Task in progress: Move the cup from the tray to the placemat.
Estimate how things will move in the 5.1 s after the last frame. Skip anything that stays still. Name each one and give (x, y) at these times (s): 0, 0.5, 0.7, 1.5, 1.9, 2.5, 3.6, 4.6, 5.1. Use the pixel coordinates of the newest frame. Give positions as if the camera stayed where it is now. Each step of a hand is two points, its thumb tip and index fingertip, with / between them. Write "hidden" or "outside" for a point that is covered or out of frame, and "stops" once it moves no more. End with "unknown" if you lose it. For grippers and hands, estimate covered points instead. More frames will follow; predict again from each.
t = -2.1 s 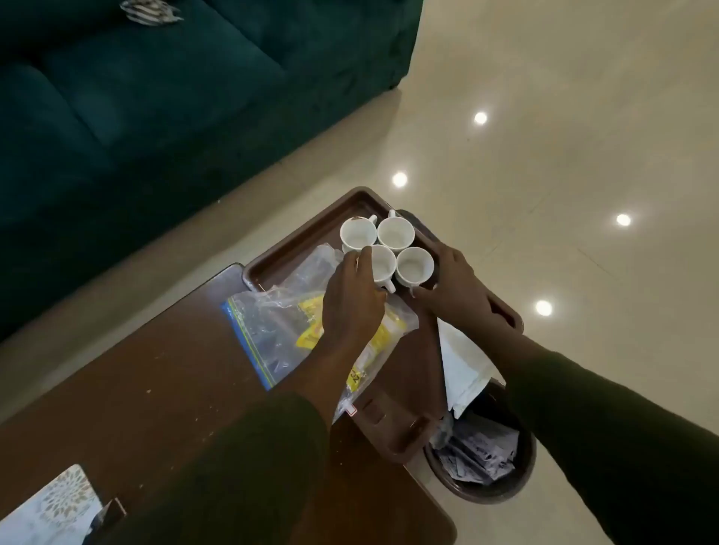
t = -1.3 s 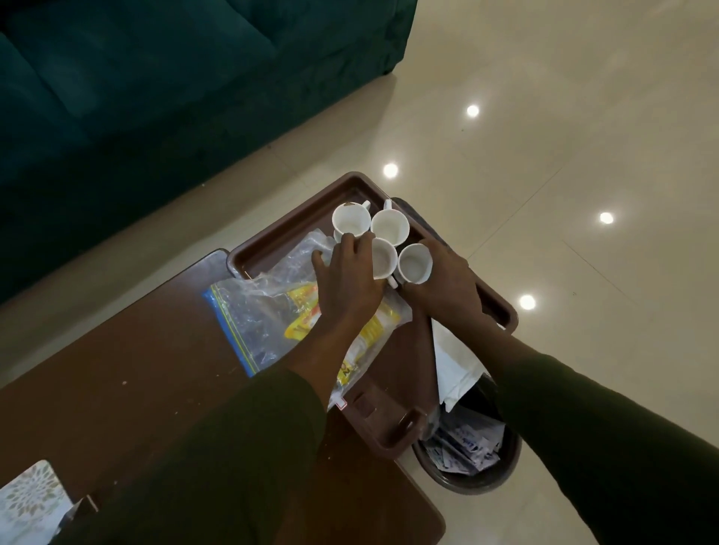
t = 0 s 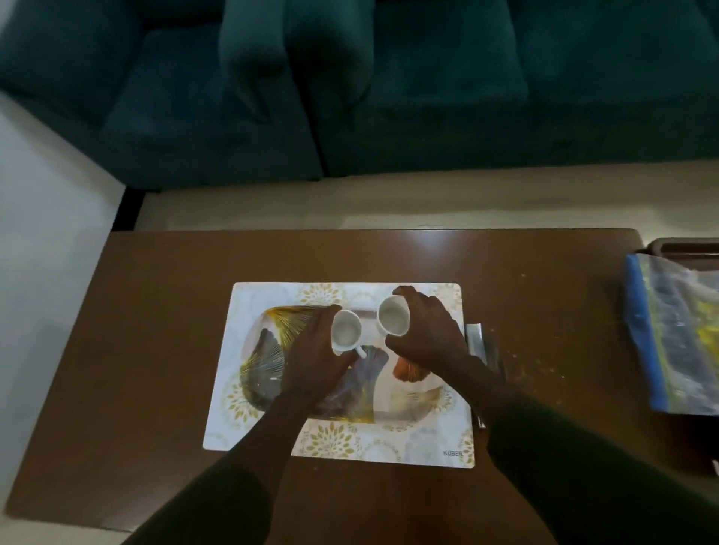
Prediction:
white cup: (346, 330) (331, 342) (334, 343) (321, 337) (328, 324) stops
white cup: (393, 316) (378, 342) (380, 345) (370, 346) (359, 327) stops
white cup: outside outside outside outside outside outside outside outside (640, 238)
white cup: outside outside outside outside outside outside outside outside (697, 244)
left hand: (361, 345)/(348, 319) (339, 363)/(326, 319) (319, 370)/(345, 326) (327, 355)/(315, 318) (339, 337)/(323, 306) (346, 311)/(311, 257) outside outside (656, 265)/(641, 216)
right hand: (385, 343)/(393, 296) (369, 360)/(378, 318) (397, 367)/(373, 322) (352, 361)/(375, 315) (349, 345)/(362, 306) (365, 282)/(392, 247) outside outside (690, 270)/outside

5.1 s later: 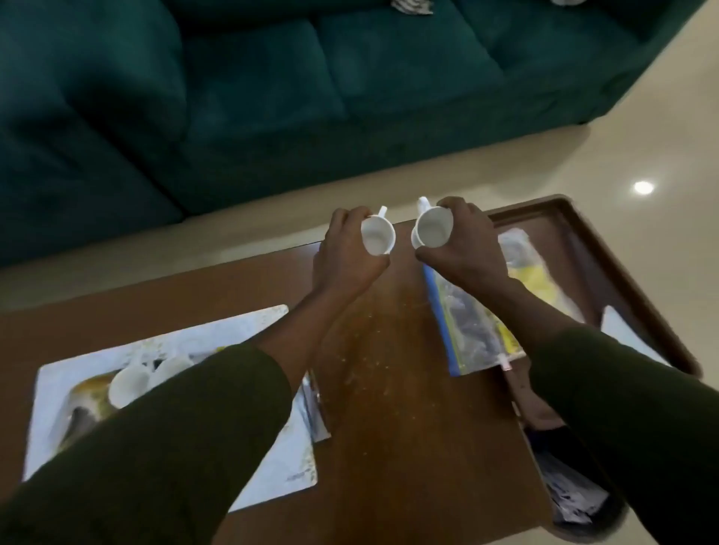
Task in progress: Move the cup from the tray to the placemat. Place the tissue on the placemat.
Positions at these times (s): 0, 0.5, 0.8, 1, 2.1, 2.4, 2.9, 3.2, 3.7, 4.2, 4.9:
white cup: (376, 235) (136, 383) (123, 462) (129, 466) (125, 445) (128, 436) (135, 430) stops
white cup: (434, 227) (196, 331) (198, 421) (193, 439) (176, 433) (160, 430) (162, 426) (165, 421) stops
white folded tissue: (624, 334) (624, 334) (624, 334) (624, 334) (624, 334) (624, 334) (624, 334) (624, 334) (624, 334) (624, 334) (626, 364)
left hand: (393, 255)/(373, 215) (162, 401)/(130, 361) (137, 480)/(125, 434) (116, 490)/(130, 441) (123, 473)/(112, 434) (121, 459)/(107, 423) (125, 454)/(103, 421) (76, 443)/(71, 400) (200, 333)/(198, 300) (406, 298)/(412, 269) (607, 401)/(604, 349)
right hand: (416, 254)/(438, 213) (189, 367)/(195, 309) (194, 451)/(190, 392) (204, 466)/(178, 421) (154, 463)/(184, 411) (140, 456)/(166, 409) (139, 454)/(168, 407) (145, 409)/(179, 371) (264, 289)/(273, 265) (500, 319)/(499, 306) (652, 373)/(641, 399)

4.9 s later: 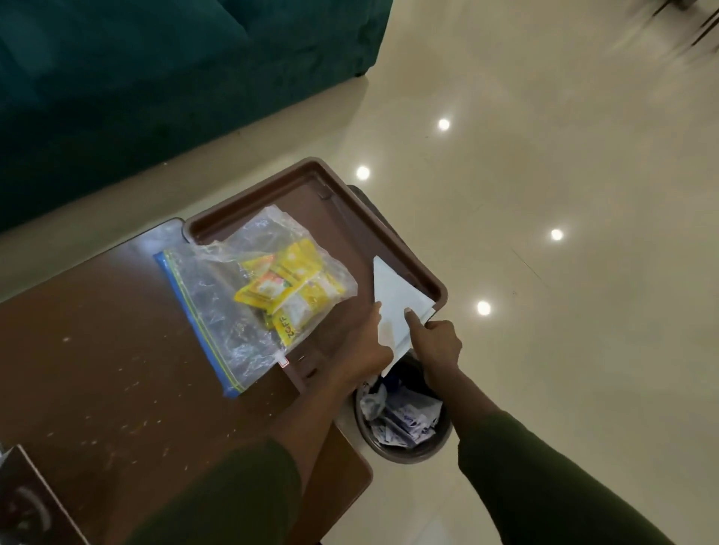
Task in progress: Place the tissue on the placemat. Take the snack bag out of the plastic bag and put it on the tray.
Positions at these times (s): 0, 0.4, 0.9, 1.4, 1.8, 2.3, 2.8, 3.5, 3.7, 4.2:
white folded tissue: (398, 306) (399, 304) (351, 299) (100, 362) outside outside outside outside stops
left hand: (383, 351)/(377, 300) (388, 360)/(383, 316) (328, 313)/(321, 297) (77, 335)/(113, 325) outside outside outside outside outside/(31, 366) (191, 325)/(168, 302)
right hand: (412, 309)/(416, 332) (404, 322)/(404, 340) (353, 310)/(372, 287) (129, 359)/(165, 325) outside outside outside outside (59, 393)/(79, 406) (273, 302)/(273, 292)

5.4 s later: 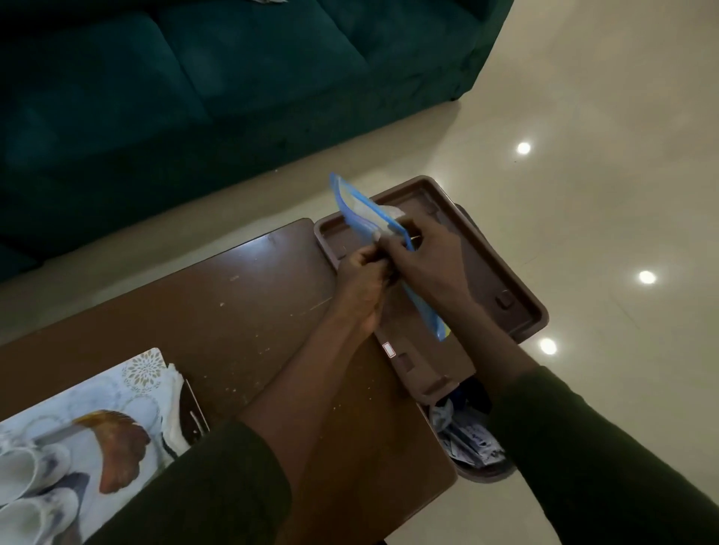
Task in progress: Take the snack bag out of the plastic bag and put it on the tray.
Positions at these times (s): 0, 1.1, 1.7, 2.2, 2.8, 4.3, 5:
clear plastic zip bag: (384, 242) (270, 314) (290, 297) (314, 323) (295, 357) (268, 306) (279, 298)
yellow snack bag: hidden hidden (256, 339) (300, 317) (278, 346) (449, 314) (413, 310)
yellow snack bag: hidden hidden hidden hidden hidden (228, 342) (245, 324)
left hand: (397, 256)/(407, 240) (260, 292)/(250, 280) (234, 292)/(225, 263) (236, 306)/(225, 277) (218, 316)/(210, 281) (212, 274)/(196, 239) (234, 263)/(219, 230)
right hand: (378, 230)/(387, 228) (257, 295)/(256, 285) (254, 281)/(252, 288) (289, 321)/(348, 293) (278, 349)/(275, 350) (440, 294)/(428, 273) (417, 288)/(396, 265)

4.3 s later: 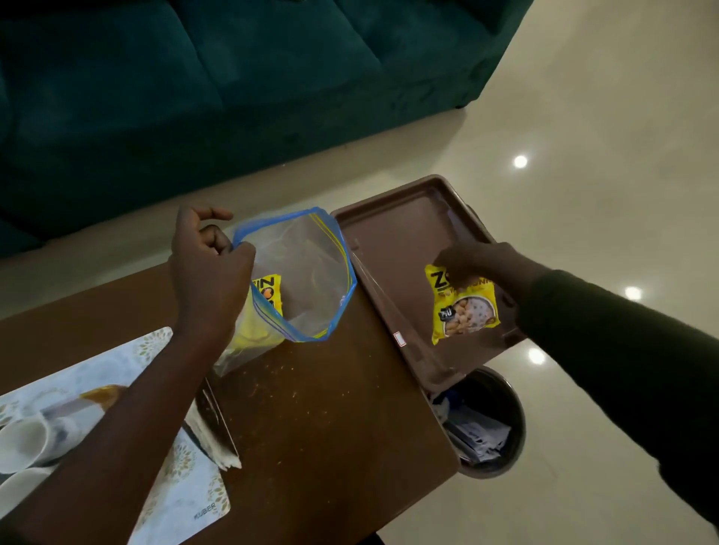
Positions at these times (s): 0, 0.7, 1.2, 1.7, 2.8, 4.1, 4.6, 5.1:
clear plastic zip bag: (288, 287) (298, 280) (293, 287) (293, 312) (316, 305) (325, 264) (324, 248) (308, 299)
yellow snack bag: (462, 303) (431, 301) stops
yellow snack bag: (258, 312) (271, 300) (265, 300) (274, 320) (330, 254) (468, 286) (468, 279) (468, 279)
left hand: (241, 249)/(229, 213) (261, 240)/(249, 207) (246, 248)/(233, 207) (233, 273)/(221, 232) (241, 259)/(218, 228) (278, 233)/(273, 205) (272, 224)/(264, 195) (285, 206)/(276, 198)
right hand: (451, 286)/(439, 267) (427, 281)/(407, 258) (292, 283)/(289, 292) (268, 318)/(299, 304) (341, 248)/(326, 235) (462, 263)/(437, 253) (390, 298)/(389, 241) (331, 283)/(332, 265)

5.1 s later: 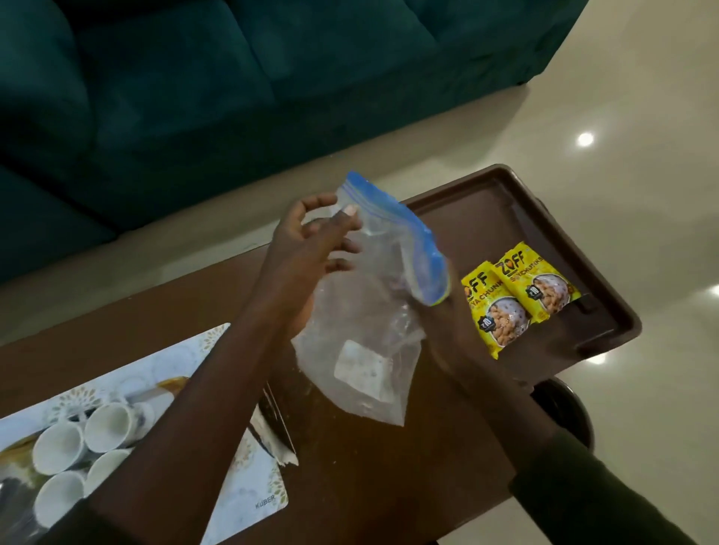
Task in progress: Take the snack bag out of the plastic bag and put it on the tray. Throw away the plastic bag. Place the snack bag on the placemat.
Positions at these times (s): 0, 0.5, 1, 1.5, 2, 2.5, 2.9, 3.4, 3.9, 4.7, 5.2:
clear plastic zip bag: (368, 306) (360, 316) (364, 297) (371, 317) (383, 304) (392, 324) (454, 335) (647, 405) (572, 404) stops
left hand: (350, 211)/(339, 202) (324, 328)/(295, 261) (314, 293)/(313, 246) (322, 309)/(309, 290) (336, 301)/(321, 306) (382, 321)/(386, 315) (436, 307)/(454, 322) (515, 333)/(526, 353) (489, 325)/(492, 328) (511, 300)/(502, 297) (508, 305)/(485, 313)
right hand: (393, 290)/(393, 269) (396, 293)/(399, 285) (414, 303)/(408, 302) (417, 311)/(428, 304) (432, 285)/(444, 252) (400, 331)/(396, 309) (431, 374)/(460, 329) (625, 412)/(664, 401) (585, 424)/(622, 413) (616, 267)/(611, 251) (529, 282)/(553, 256)

